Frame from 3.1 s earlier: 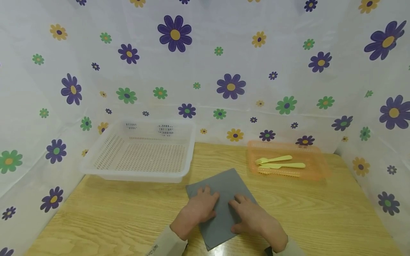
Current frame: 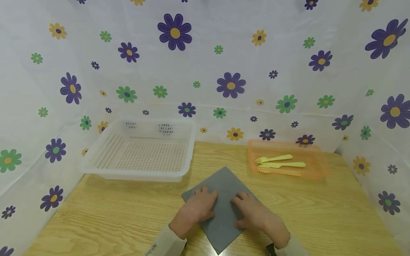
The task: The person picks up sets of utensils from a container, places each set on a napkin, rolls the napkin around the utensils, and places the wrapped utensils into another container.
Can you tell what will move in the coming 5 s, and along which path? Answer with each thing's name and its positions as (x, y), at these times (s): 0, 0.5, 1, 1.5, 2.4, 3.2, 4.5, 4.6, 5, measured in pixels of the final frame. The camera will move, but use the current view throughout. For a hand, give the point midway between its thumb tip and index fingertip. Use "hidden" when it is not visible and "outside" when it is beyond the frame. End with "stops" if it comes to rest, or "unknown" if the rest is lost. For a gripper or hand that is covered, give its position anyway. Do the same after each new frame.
left hand: (208, 201) (208, 200) (208, 200) (208, 201) (208, 201) (208, 202) (210, 200) (215, 199) (240, 186)
right hand: (224, 207) (225, 207) (225, 208) (225, 207) (225, 208) (226, 209) (233, 197) (238, 192) (261, 171)

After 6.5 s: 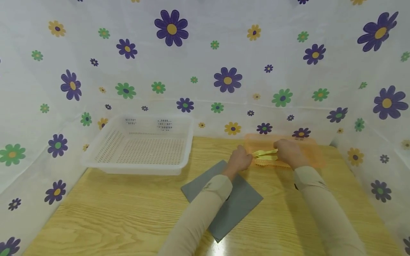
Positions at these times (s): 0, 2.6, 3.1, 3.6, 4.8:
yellow plastic fork: (270, 152) hidden (266, 133) (266, 130) (234, 165)
left hand: (237, 150) (238, 153) (236, 154) (231, 155) (206, 183)

